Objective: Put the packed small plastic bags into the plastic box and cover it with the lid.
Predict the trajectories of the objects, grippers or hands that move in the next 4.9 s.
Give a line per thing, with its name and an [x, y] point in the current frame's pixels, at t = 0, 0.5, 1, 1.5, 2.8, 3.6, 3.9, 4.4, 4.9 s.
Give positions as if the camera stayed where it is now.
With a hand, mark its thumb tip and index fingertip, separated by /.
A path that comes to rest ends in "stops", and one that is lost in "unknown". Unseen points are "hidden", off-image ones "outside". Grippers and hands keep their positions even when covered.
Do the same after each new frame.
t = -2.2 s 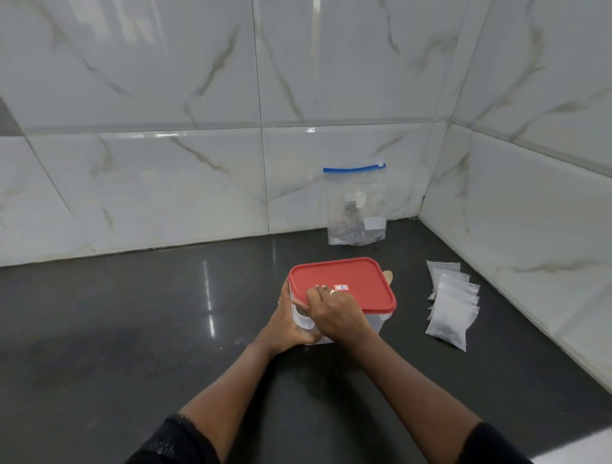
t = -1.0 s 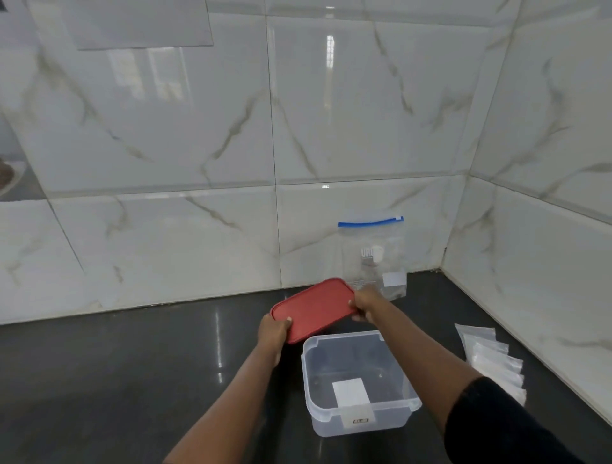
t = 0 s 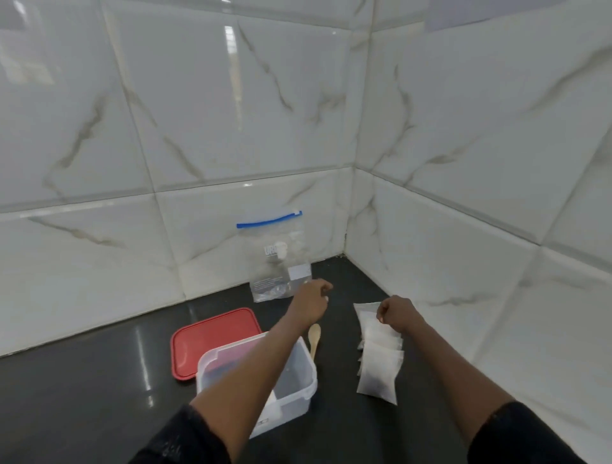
small packed plastic bag: [380, 373] [382, 376] [355, 314] [283, 344] [274, 359] [274, 359] [274, 359] [274, 359] hidden
small packed plastic bag: [382, 348] [372, 359] [338, 319] [247, 361] [233, 372] [233, 372] [233, 372] [233, 372] hidden
small packed plastic bag: [382, 338] [382, 338] [382, 338] hidden [380, 346] [380, 351] [360, 306] [280, 337] [273, 371]
small packed plastic bag: [377, 325] [377, 325] [377, 325] hidden [374, 318] [368, 319] [337, 293] [246, 341] [237, 378]
left hand: [322, 297]/[328, 287] [378, 352]/[375, 339] [334, 299]/[341, 298] [238, 332]/[252, 337] [364, 307]/[374, 302] [369, 306]/[366, 306] [338, 277]/[334, 275] [248, 319]/[253, 314] [239, 349]/[246, 340]
right hand: [389, 319]/[378, 324] [387, 348]/[389, 340] [372, 298]/[360, 305] [286, 315]/[274, 310] [387, 325]/[388, 317] [384, 333]/[382, 328] [369, 292]/[362, 287] [284, 311]/[277, 306] [278, 336]/[271, 336]

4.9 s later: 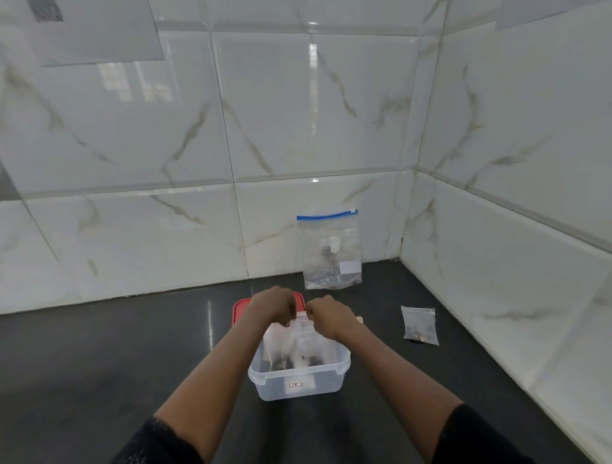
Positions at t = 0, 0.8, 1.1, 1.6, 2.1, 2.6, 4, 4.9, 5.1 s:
red plastic lid: [268, 310] [268, 310] [268, 310] [268, 310] [268, 310] [268, 310] [279, 275] [298, 340] [298, 341]
clear plastic box: [299, 362] [299, 362] [299, 362] [299, 362] [299, 362] [299, 362] [299, 362] [299, 373] [299, 374]
small packed plastic bag: [311, 346] [318, 335] [318, 335] [318, 335] [318, 335] [318, 335] [318, 335] hidden hidden
small packed plastic bag: [420, 325] [419, 323] [421, 324] [414, 317] [350, 286] [303, 345] [301, 350] hidden hidden
left hand: [284, 321]/[291, 315] [405, 312]/[403, 308] [413, 318]/[402, 315] [405, 303]/[405, 308] [338, 266]/[339, 276] [295, 334]/[296, 337] [235, 275]/[238, 275] [254, 313]/[254, 322] [255, 312]/[247, 328]
right hand: [319, 316]/[312, 315] [420, 319]/[416, 319] [424, 324]/[427, 318] [428, 315]/[420, 308] [353, 286]/[358, 278] [313, 340]/[309, 337] [315, 264]/[317, 261] [342, 319]/[339, 312] [339, 311]/[338, 318]

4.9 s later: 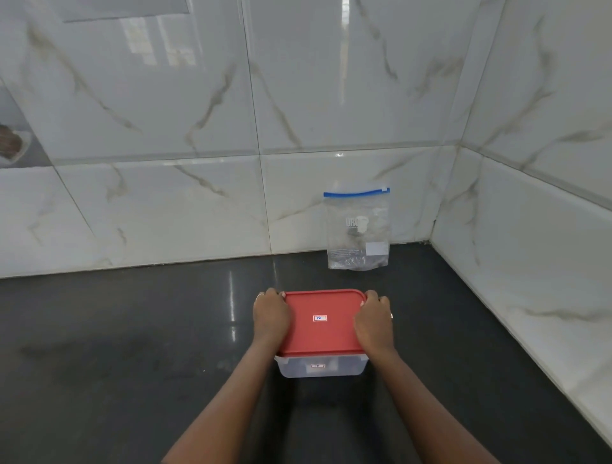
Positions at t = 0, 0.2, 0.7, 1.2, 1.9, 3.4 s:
red plastic lid: [321, 321] [321, 322] [321, 323] [320, 323] [300, 309] [266, 249]
clear plastic box: [322, 356] [322, 356] [322, 357] [322, 358] [306, 344] [270, 268]
small wooden spoon: [383, 312] [383, 312] [383, 312] [383, 312] [383, 312] [314, 272]
left hand: [277, 292]/[277, 300] [278, 290]/[269, 305] [280, 288]/[273, 304] [279, 288]/[274, 310] [325, 348]/[328, 304] [286, 273]/[281, 242]
right hand: [368, 304]/[365, 296] [365, 295]/[363, 302] [360, 289]/[358, 301] [363, 297]/[364, 311] [353, 287]/[341, 311] [319, 281]/[320, 282]

